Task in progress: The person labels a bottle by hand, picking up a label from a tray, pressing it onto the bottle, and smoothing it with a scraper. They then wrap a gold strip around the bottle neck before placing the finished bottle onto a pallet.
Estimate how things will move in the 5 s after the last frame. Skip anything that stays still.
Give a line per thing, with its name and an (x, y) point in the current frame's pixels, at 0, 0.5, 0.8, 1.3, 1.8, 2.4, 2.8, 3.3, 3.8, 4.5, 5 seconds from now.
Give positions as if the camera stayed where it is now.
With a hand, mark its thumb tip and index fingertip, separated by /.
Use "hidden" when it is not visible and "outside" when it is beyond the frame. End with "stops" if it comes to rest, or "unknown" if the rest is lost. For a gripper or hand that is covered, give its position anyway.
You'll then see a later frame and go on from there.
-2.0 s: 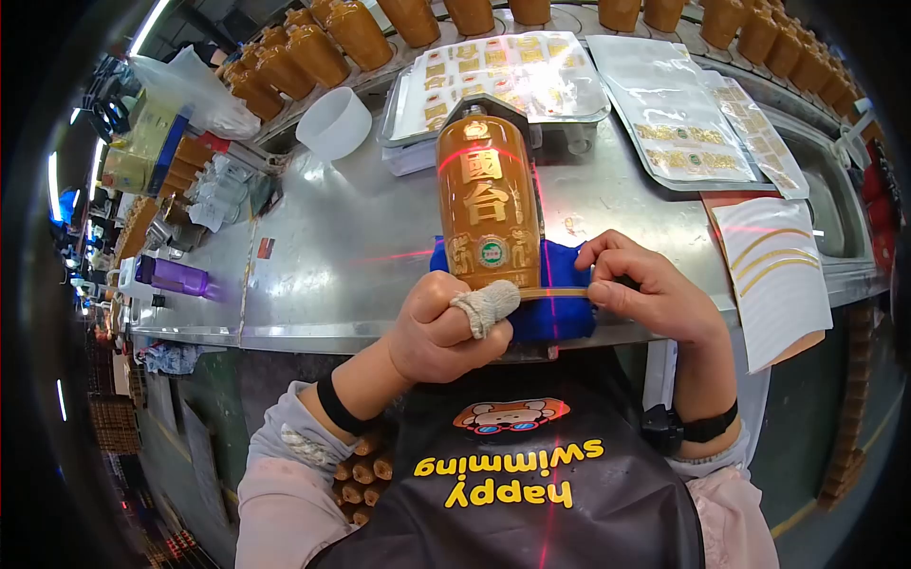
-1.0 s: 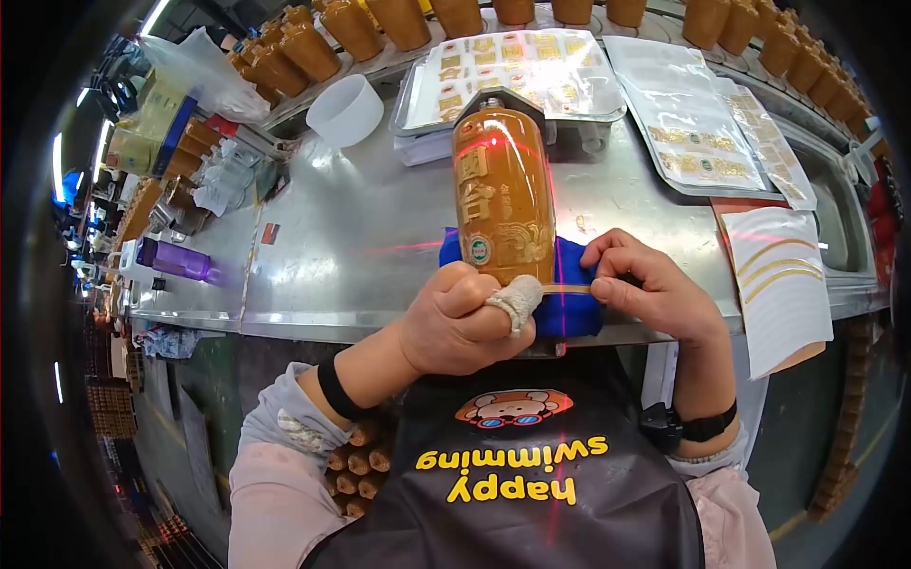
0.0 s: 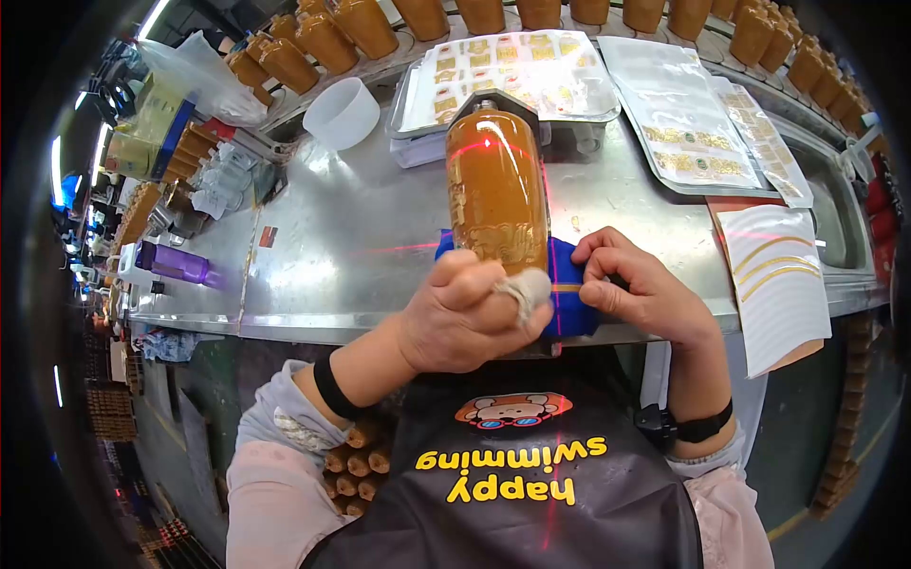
thin gold strip: (561, 287) (532, 290) (529, 291) (565, 287) (536, 289) (514, 291) (515, 291) (517, 292) (529, 291) stops
left hand: (499, 317)/(539, 318) (506, 294)/(478, 217) (483, 315)/(483, 286) (523, 292)/(545, 271) (481, 321)/(495, 328) (494, 303)/(467, 253) (511, 294)/(491, 225) (507, 288)/(454, 207) (517, 282)/(461, 203) stops
right hand: (582, 293)/(591, 295) (581, 293)/(593, 294) (580, 290)/(594, 293) (582, 291)/(595, 292) (575, 290)/(591, 287) (565, 284)/(583, 280) (579, 288)/(592, 284) (545, 302)/(563, 281) stops

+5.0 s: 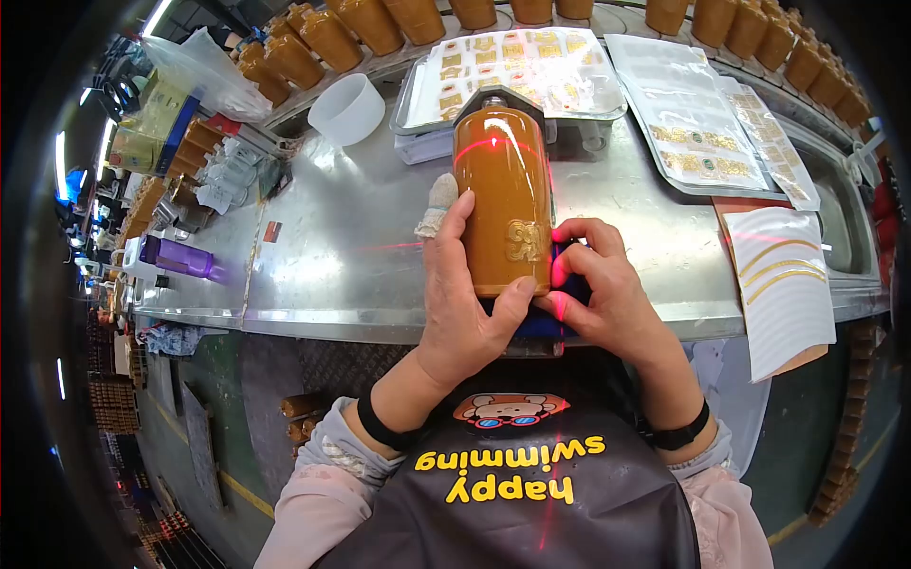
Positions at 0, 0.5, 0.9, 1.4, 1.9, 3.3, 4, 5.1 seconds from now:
thin gold strip: (538, 290) (503, 290) (521, 290) (514, 290) (508, 290) hidden hidden hidden
dark green scraper: hidden (581, 283) (590, 294) (593, 288) hidden (597, 283) (559, 291) (558, 297)
left hand: (524, 282)/(466, 199) (477, 333)/(477, 302) (481, 324)/(503, 314) (516, 329)/(535, 328) (474, 330)/(466, 312) (488, 304)/(490, 257) (515, 294)/(469, 215) (517, 294)/(468, 206)
right hand: (548, 301)/(568, 281) (553, 309)/(527, 279) (557, 303)/(561, 241) (566, 299)/(568, 235) (556, 304)/(541, 238) (599, 258)/(600, 237) (556, 264)/(559, 256) (552, 274)/(557, 261)

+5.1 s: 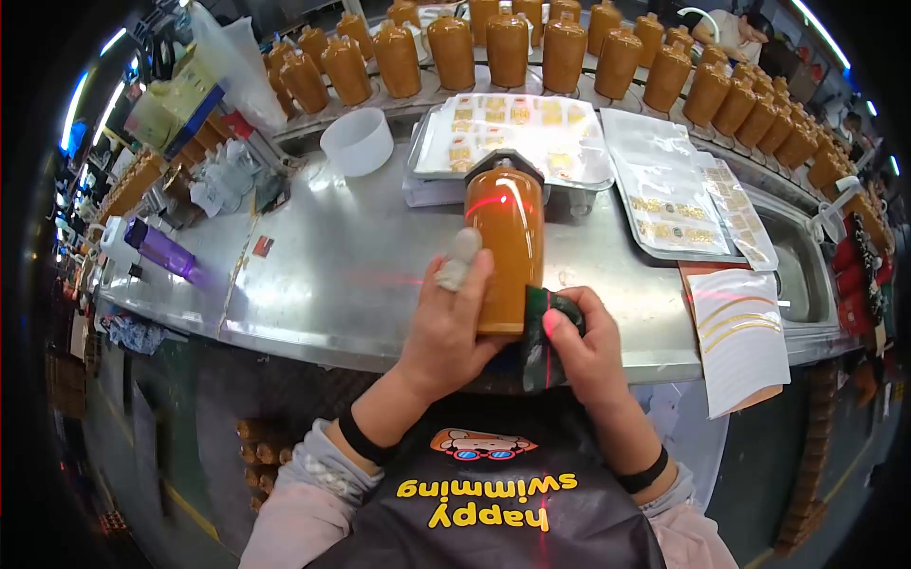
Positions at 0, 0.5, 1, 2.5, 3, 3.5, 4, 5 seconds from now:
gold character label: hidden hidden hidden (515, 243) (514, 241) (510, 231) stops
left hand: (511, 333)/(487, 252) (510, 334)/(465, 253) (498, 342)/(445, 264) (511, 336)/(460, 241) (498, 224)/(474, 195) (498, 213)/(475, 194) unknown
right hand: (544, 317)/(547, 307) (647, 306)/(641, 273) (763, 252)/(770, 264) (525, 225)/(524, 203) (546, 203)/(547, 175) (526, 259)/(523, 212) (526, 272)/(522, 213) (526, 275)/(524, 219)

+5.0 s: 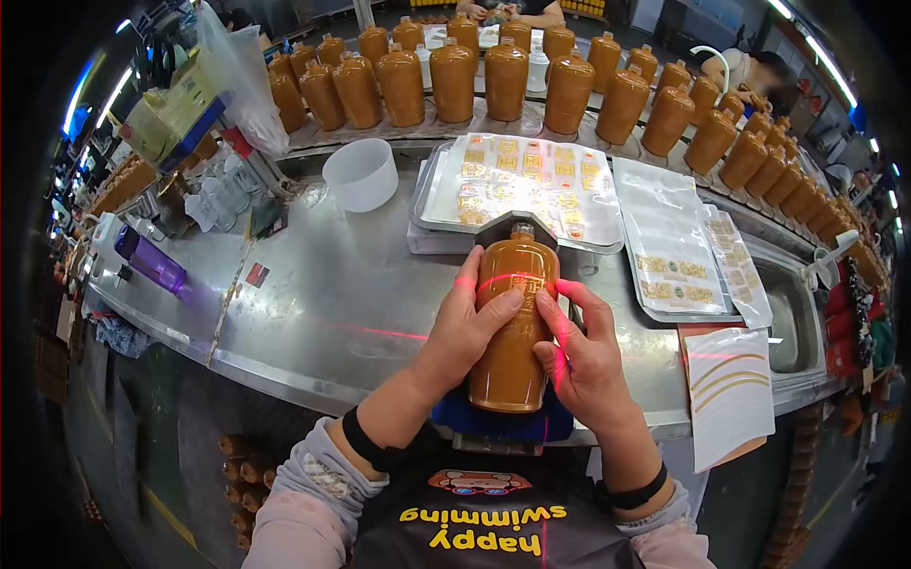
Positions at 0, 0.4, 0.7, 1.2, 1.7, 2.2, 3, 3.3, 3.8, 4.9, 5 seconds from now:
dark green scraper: hidden hidden hidden (585, 356) (544, 390) (542, 388) (542, 388) (544, 390) (577, 359) (592, 311) (592, 312)
right hand: (534, 348)/(539, 296) (531, 344)/(537, 295) (530, 344)/(537, 295) (591, 341)/(590, 311) (554, 362)/(553, 353) (553, 360)/(553, 354) (553, 360)/(553, 354) (551, 362)/(554, 356) (579, 338)/(582, 319) (585, 290)/(587, 269) (583, 292)/(584, 272)

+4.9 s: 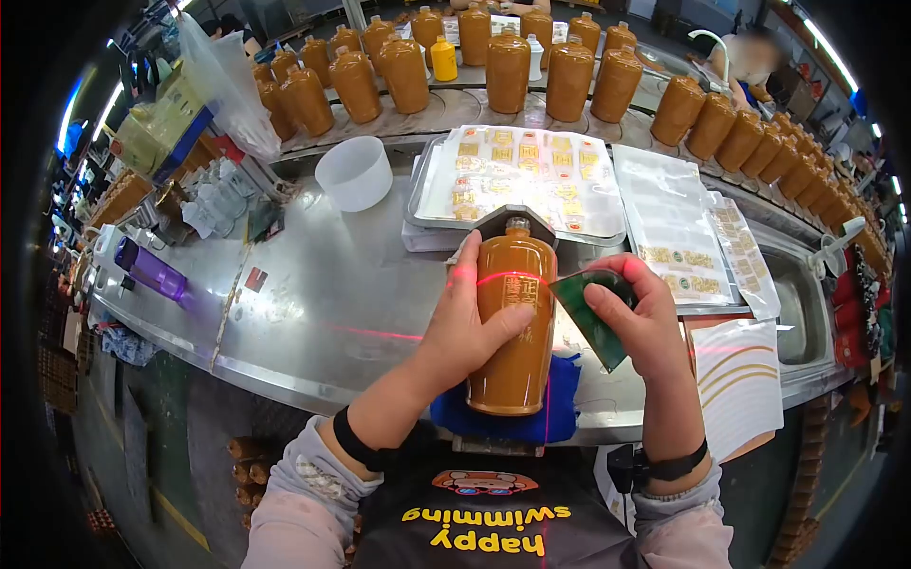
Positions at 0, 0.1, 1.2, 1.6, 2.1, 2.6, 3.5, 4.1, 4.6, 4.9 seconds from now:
dark green scraper: (594, 313) (593, 314) (566, 252) (565, 237) (588, 241) hidden hidden hidden hidden hidden
gold character label: (520, 300) (520, 300) (520, 304) (519, 304) (525, 304) (524, 304) (695, 203) (666, 203) (518, 300) (519, 302)
left hand: (523, 301)/(478, 241) (523, 302)/(476, 241) (490, 282)/(485, 248) (489, 291)/(491, 265) (504, 282)/(500, 275) (505, 292)/(498, 283) (500, 312)/(476, 252) (477, 297)/(474, 255) (508, 292)/(474, 242) (503, 275)/(477, 238)
right hand: (585, 291)/(587, 268) (583, 293)/(584, 271) (550, 255)/(536, 233) (547, 242)/(533, 223) (585, 252)/(565, 220) (539, 310)/(551, 297) (696, 197)/(702, 196) (672, 202)/(682, 201) (524, 283)/(536, 271) (537, 277)/(546, 274)

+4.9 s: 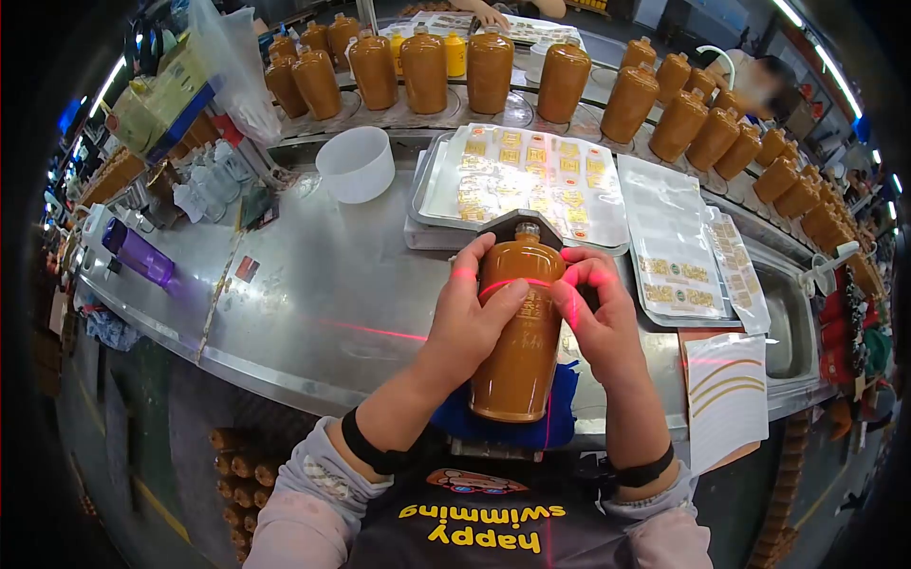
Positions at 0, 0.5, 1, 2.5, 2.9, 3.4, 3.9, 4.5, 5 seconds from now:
dark green scraper: hidden (579, 303) (577, 303) (574, 307) (602, 321) (551, 402) (548, 399) (549, 398) (586, 366)
left hand: (518, 285)/(489, 242) (523, 297)/(486, 243) (523, 293)/(486, 241) (518, 282)/(487, 240) (523, 316)/(476, 247) (525, 315)/(480, 248) (526, 314)/(479, 248) (528, 317)/(479, 246) (538, 299)/(489, 238)
right hand: (552, 289)/(560, 285) (540, 305)/(560, 292) (536, 305)/(558, 291) (533, 306)/(556, 288) (602, 314)/(609, 274) (555, 385)/(568, 355) (556, 381)/(567, 351) (558, 379)/(568, 350) (587, 350)/(596, 316)

